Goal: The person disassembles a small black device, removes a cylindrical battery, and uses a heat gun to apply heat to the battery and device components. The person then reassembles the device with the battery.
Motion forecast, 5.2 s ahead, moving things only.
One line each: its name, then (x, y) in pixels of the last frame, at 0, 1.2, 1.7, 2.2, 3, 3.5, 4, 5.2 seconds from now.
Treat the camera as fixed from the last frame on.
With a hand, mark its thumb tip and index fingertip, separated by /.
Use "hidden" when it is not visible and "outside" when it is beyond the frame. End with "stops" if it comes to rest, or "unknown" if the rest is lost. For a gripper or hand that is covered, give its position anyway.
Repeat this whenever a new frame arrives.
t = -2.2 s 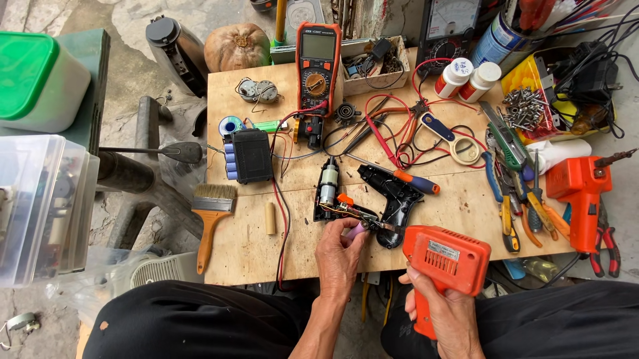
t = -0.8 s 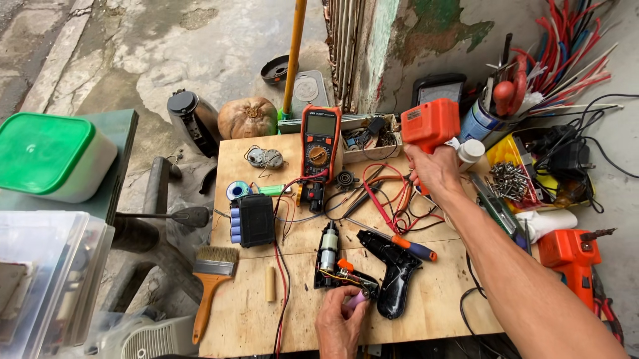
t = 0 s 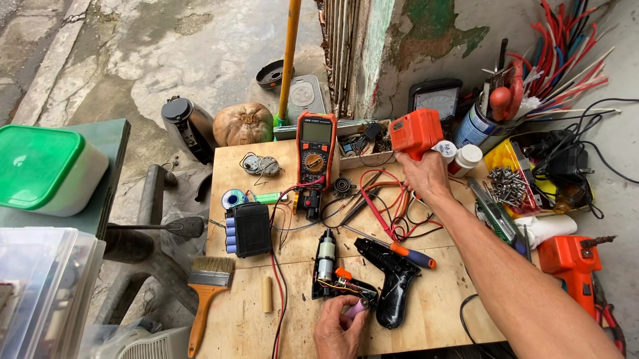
orange soldering gun: (416, 135) outside outside outside outside (445, 358) stops
right hand: (399, 155)/(403, 170) outside outside outside outside outside outside outside

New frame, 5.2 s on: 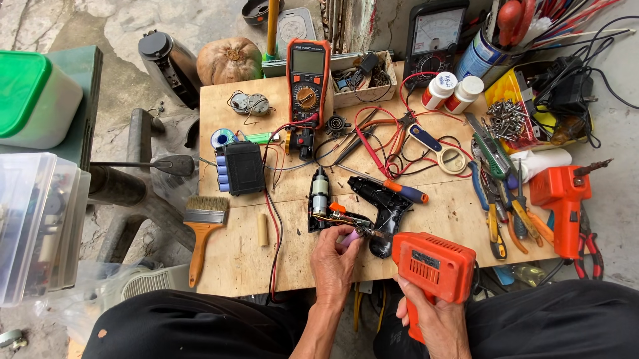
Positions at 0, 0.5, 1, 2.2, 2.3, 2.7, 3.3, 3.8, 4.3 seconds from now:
orange soldering gun: (433, 269) (439, 269) (441, 269) (446, 268) (447, 268) (449, 264) (475, 229) (470, 212) (461, 214)
right hand: (402, 279)/(395, 283) (406, 276)/(399, 279) (409, 273)/(400, 274) (414, 270)/(403, 273) (415, 270)/(404, 275) (425, 273)/(435, 293) (449, 248)/(486, 245) (467, 241)/(499, 230) (459, 242)/(489, 228)

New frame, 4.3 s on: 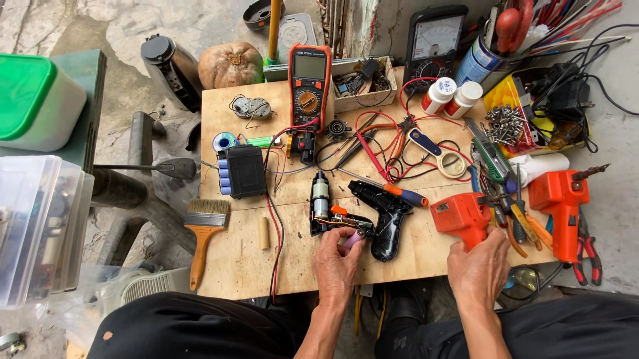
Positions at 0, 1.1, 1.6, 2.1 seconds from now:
right hand: (460, 244)/(490, 230) (364, 253)/(372, 216) (363, 254)/(366, 220) (366, 252)/(371, 218)

